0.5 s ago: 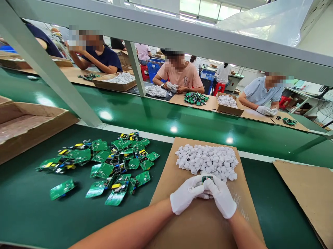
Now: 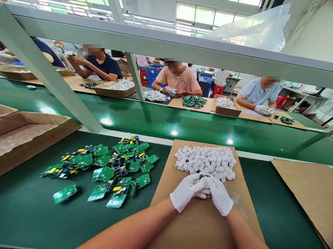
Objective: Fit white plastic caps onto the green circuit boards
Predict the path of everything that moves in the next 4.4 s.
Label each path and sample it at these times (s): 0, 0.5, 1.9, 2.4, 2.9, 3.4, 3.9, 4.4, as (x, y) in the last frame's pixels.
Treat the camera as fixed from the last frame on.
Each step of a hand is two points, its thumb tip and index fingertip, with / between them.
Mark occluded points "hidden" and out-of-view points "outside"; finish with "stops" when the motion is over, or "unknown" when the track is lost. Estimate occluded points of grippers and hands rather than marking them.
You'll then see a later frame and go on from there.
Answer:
green circuit board: (204, 176) (210, 179) (157, 134) stops
white plastic cap: (204, 181) (210, 183) (157, 131) stops
green circuit board: (152, 159) (152, 159) (154, 155) (203, 183) (205, 190) (204, 190) (203, 187) (199, 180)
white plastic cap: hidden hidden hidden hidden hidden (232, 177) (230, 176) (218, 181)
left hand: (207, 180)/(211, 179) (206, 179)/(208, 181) (157, 158)/(156, 157) (203, 176)/(207, 183) (206, 185)/(208, 188) (206, 185)/(209, 188) (207, 191)/(209, 182) (206, 188)/(208, 177)
right hand: (206, 177)/(198, 177) (205, 179)/(196, 179) (204, 184)/(201, 170) (235, 171)/(232, 167) (229, 179)/(231, 171) (232, 178)/(234, 177) (237, 170)/(230, 173) (218, 180)/(217, 177)

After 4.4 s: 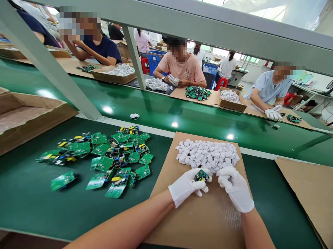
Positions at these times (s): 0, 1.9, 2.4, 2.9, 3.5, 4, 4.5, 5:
white plastic cap: (221, 178) (211, 175) (208, 175) (205, 175) (203, 178) stops
left hand: (209, 184)/(210, 173) (208, 182)/(208, 173) (205, 183)/(207, 167) (206, 182)/(209, 168) (212, 179)/(210, 177) (207, 174)/(211, 178) (207, 175)/(209, 182) (210, 178)/(209, 181)
right hand: (221, 177)/(220, 174) (214, 178)/(214, 172) (214, 181)/(208, 174) (210, 180)/(205, 173) (206, 180)/(200, 173) (204, 178)/(206, 162) (206, 183)/(210, 164) (211, 182)/(208, 163)

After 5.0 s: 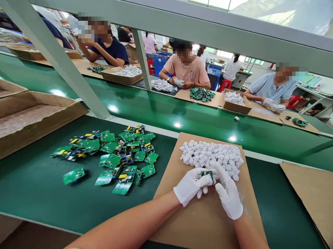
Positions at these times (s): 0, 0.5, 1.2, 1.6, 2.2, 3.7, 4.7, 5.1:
green circuit board: (207, 175) (209, 175) (210, 182) (211, 184) (213, 183) (211, 174) stops
left hand: (215, 179)/(213, 182) (214, 188)/(215, 177) (209, 176)/(214, 177) (208, 176)/(212, 181) (212, 179)/(215, 180) (217, 183)/(213, 187) (215, 179)/(213, 186) (216, 182)/(218, 186)
right hand: (215, 183)/(213, 164) (212, 176)/(207, 166) (211, 175)/(208, 165) (217, 174)/(208, 165) (221, 173)/(213, 163) (212, 175)/(205, 168) (206, 184)/(205, 169) (212, 177)/(207, 168)

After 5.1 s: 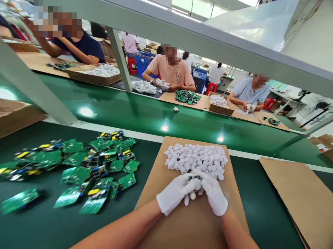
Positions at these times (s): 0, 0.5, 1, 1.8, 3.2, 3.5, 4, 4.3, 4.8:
green circuit board: (195, 178) (185, 177) (185, 176) (187, 179) (139, 133) stops
white plastic cap: (195, 183) (185, 183) (185, 183) (187, 184) (139, 130) stops
green circuit board: (131, 167) (131, 167) (131, 167) (131, 167) hidden hidden (163, 165) (200, 190) (195, 190)
left hand: (200, 184)/(203, 188) (199, 182)/(200, 189) (194, 178)/(200, 184) (199, 190)/(201, 188) (143, 161)/(151, 157) (125, 174)/(141, 164) (169, 170)/(171, 164) (198, 188)/(200, 186) (195, 192)/(199, 182)
right hand: (197, 180)/(192, 171) (204, 175)/(194, 170) (199, 176)/(193, 169) (195, 181)/(192, 169) (201, 179)/(201, 165) (199, 178)/(199, 166) (214, 174)/(213, 163) (228, 170)/(225, 168) (220, 182)/(222, 177)

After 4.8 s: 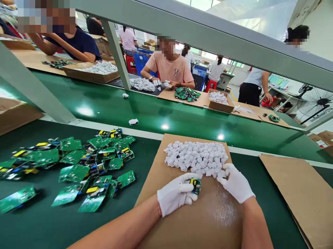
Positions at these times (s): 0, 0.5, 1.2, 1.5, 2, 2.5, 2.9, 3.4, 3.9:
green circuit board: (195, 186) (196, 188) (197, 187) (197, 185) (199, 183) (193, 180) (189, 175) stops
white plastic cap: (221, 175) (220, 176) (229, 174) (224, 171) (215, 169) (212, 172) (209, 174) (207, 173) (207, 176)
left hand: (195, 189)/(199, 179) (196, 189)/(198, 183) (196, 187)/(199, 183) (195, 184)/(197, 181) (194, 184)/(196, 175) (193, 181)/(199, 175) (192, 178)/(195, 173) stops
right hand: (221, 178)/(223, 173) (220, 180)/(224, 180) (232, 164)/(229, 175) (223, 167)/(222, 164) (222, 167)/(217, 161) (219, 168)/(214, 165) (214, 171)/(208, 175) (209, 171)/(208, 164) (207, 176)/(207, 172)

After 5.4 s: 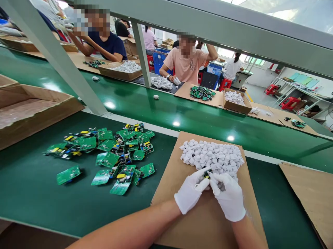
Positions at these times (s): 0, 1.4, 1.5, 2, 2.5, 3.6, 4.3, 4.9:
white plastic cap: (211, 176) (210, 180) (209, 181) (208, 182) (210, 181) stops
left hand: (211, 180)/(213, 168) (211, 177)/(215, 180) (211, 176)/(213, 182) (216, 182)/(215, 183) (215, 179)/(217, 182) (214, 184)/(219, 185) (216, 183)/(217, 187) (216, 181)/(217, 184)
right hand: (214, 181)/(213, 178) (211, 182)/(215, 164) (211, 184)/(213, 169) (215, 187)/(217, 165) (209, 182)/(208, 166) (210, 182)/(211, 166) (210, 179)/(205, 169) (212, 179)/(206, 169)

